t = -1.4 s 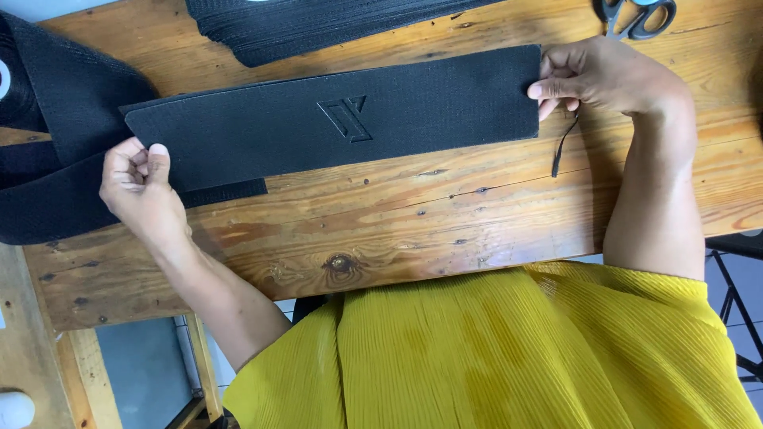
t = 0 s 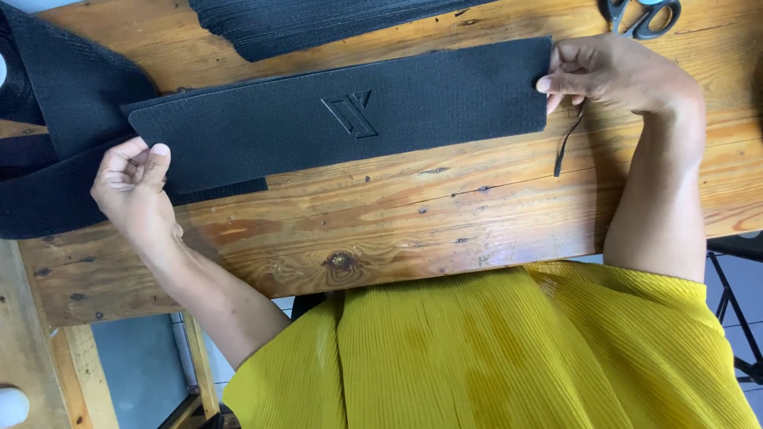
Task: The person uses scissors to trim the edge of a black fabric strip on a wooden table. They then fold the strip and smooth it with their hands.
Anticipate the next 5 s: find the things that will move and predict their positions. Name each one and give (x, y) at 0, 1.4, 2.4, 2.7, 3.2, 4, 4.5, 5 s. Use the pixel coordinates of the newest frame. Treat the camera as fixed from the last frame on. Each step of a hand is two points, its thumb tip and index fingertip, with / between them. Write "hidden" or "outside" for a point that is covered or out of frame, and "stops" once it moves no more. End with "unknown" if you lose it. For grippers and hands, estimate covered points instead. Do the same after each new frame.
black fabric strip with logo: (346, 116) (374, 145) (325, 169) stops
left hand: (164, 146)/(147, 139) (199, 183)/(195, 180) (474, 87)/(467, 70) (473, 78)/(466, 80) (472, 80)/(469, 86) (466, 84)/(460, 83) (461, 85)/(459, 84) (472, 89)/(466, 84)
right hand: (537, 86)/(553, 97) (556, 102)/(581, 111) (489, 118)/(509, 122) (493, 124)/(490, 126) (496, 144)/(505, 153) (502, 139)/(508, 159) (498, 149)/(509, 163) (501, 148)/(507, 161)

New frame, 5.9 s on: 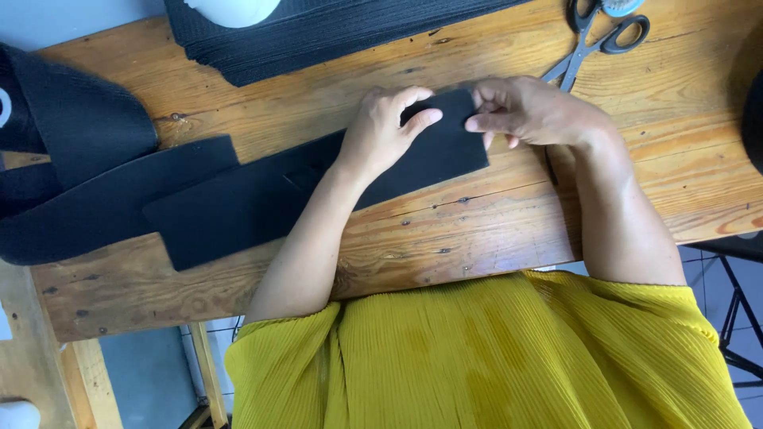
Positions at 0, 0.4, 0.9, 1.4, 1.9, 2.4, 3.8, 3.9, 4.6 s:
black fabric strip with logo: (308, 181) (390, 156) (406, 118) (403, 109) (410, 127) (413, 127) (456, 123) (457, 122) (454, 130)
black fabric roll with loose tail: (78, 157) (78, 157) (78, 157) (78, 157) (78, 157) (78, 157) (55, 169) (47, 169) (22, 149)
left hand: (438, 114)/(431, 100) (346, 167)/(338, 137) (299, 146)/(290, 121) (280, 140)/(255, 134) (254, 187)/(234, 174) (247, 203)/(232, 195) (167, 230)/(173, 205) (9, 255)/outside (188, 46)/outside
right hand: (469, 127)/(491, 126) (551, 70)/(575, 74) (584, 42)/(594, 54) (611, 48)/(605, 37) (614, 49)/(616, 44) (617, 56)/(624, 43) (632, 38)/(632, 32) (634, 37)/(635, 28) (626, 42)/(624, 35)

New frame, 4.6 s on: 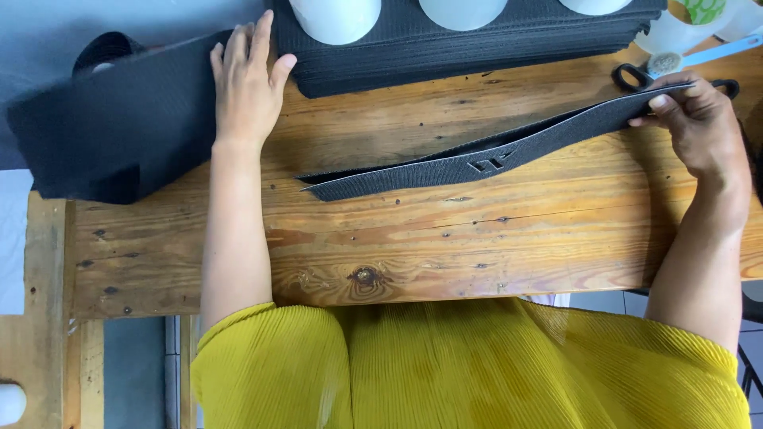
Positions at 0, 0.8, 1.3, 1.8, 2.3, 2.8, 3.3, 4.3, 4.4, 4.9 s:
black fabric strip with logo: (491, 161) (472, 152) (470, 150) (481, 147) (485, 155) (486, 156) (487, 145) (472, 123) (468, 122) (458, 127)
black fabric roll with loose tail: (125, 119) (160, 147) (160, 147) (160, 147) (154, 149) stops
left hand: (289, 55)/(267, 14) (284, 131)/(282, 110) (251, 180)/(250, 177) (329, 186)/(318, 179) (270, 188)/(262, 188) (262, 194)/(244, 191) (327, 179)/(319, 142) (303, 149)/(289, 172) (291, 145)/(294, 158) (287, 148)/(288, 153)
right hand: (653, 97)/(651, 91) (639, 96)/(638, 94) (637, 94)/(635, 93) (649, 94)/(649, 85) (650, 93)/(649, 87) (652, 93)/(651, 88) (656, 90)/(654, 83) (648, 91)/(647, 82) (645, 90)/(645, 84) (638, 97)/(634, 86)

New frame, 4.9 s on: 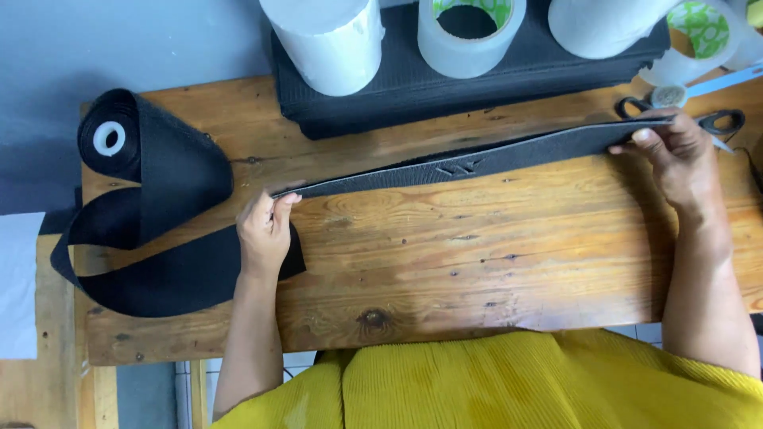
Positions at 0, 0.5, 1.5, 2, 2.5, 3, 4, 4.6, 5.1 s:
black fabric strip with logo: (460, 167) (451, 162) (445, 158) (447, 153) (456, 150) (457, 155) (458, 156) (480, 154) (472, 138)
left hand: (290, 194)/(292, 199) (278, 183)/(282, 185) (277, 184)/(278, 190) (277, 184)/(277, 194) (289, 185)/(287, 182) (300, 220)/(281, 178) (304, 219)/(226, 184) (326, 169)/(302, 138) (302, 166)/(293, 175)
right hand: (638, 131)/(634, 120) (626, 133)/(622, 127) (619, 129)/(613, 121) (626, 112)/(629, 108) (622, 119)/(640, 112) (634, 116)/(634, 111) (635, 115)/(637, 107) (646, 107)/(650, 100) (645, 106)/(647, 99)

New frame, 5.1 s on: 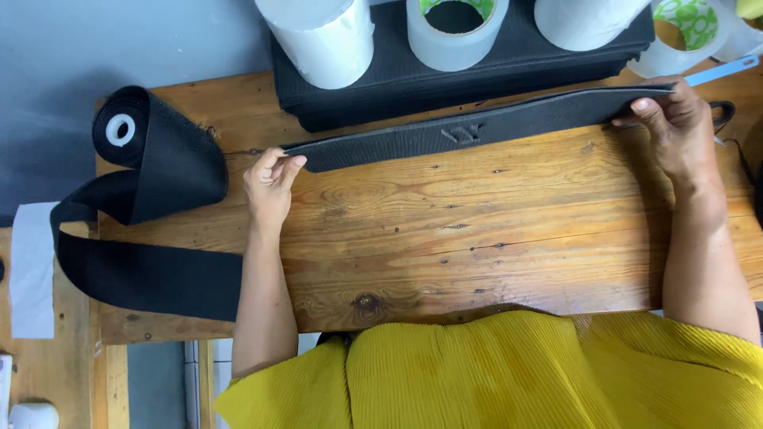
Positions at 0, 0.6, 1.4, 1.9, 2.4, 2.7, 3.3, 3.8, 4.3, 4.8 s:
black fabric strip with logo: (465, 131) (456, 127) (444, 131) (446, 136) (447, 129) stops
left hand: (302, 158)/(294, 166) (298, 161)/(286, 174) (290, 155)/(275, 166) (291, 156)/(285, 157) (284, 153)/(275, 168) (287, 153)/(277, 169) (281, 152)/(278, 162) (276, 150)/(272, 158) (278, 151)/(274, 158) (276, 150)/(276, 164)
right hand: (636, 100)/(639, 93) (626, 101)/(628, 100) (611, 114)/(620, 115) (622, 104)/(619, 103) (624, 98)/(642, 118) (625, 97)/(637, 113) (628, 92)/(636, 111) (624, 93)/(634, 108) (620, 96)/(632, 106) (631, 92)/(636, 104)

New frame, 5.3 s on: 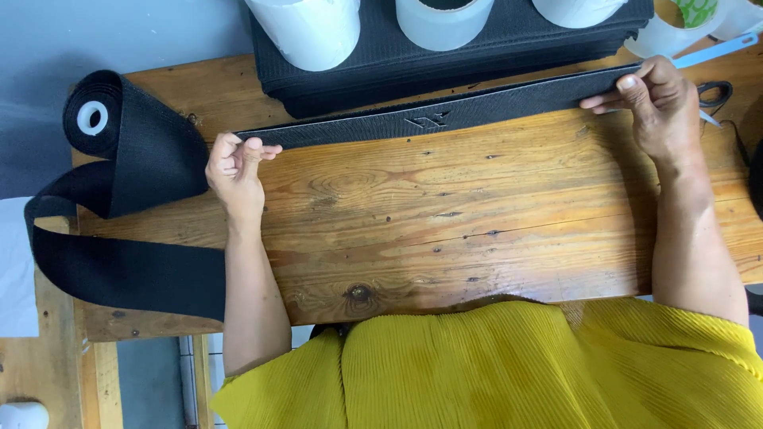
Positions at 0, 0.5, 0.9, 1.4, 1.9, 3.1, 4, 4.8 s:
black fabric strip with logo: (430, 119) (442, 119) (441, 115) (441, 114) (436, 130) (429, 142) (434, 144) (426, 147)
left hand: (253, 138)/(248, 156) (268, 138)/(269, 147) (272, 137)/(270, 147) (271, 137)/(263, 143) (274, 155)/(270, 156) (282, 167)/(267, 142) (454, 189)/(448, 120) (443, 184)/(453, 131)
right hand: (622, 73)/(633, 90) (634, 75)/(633, 66) (631, 71)/(633, 70) (611, 78)/(624, 83) (605, 99)/(606, 94) (585, 118)/(593, 80) (581, 121)/(586, 81) (511, 151)/(509, 111)

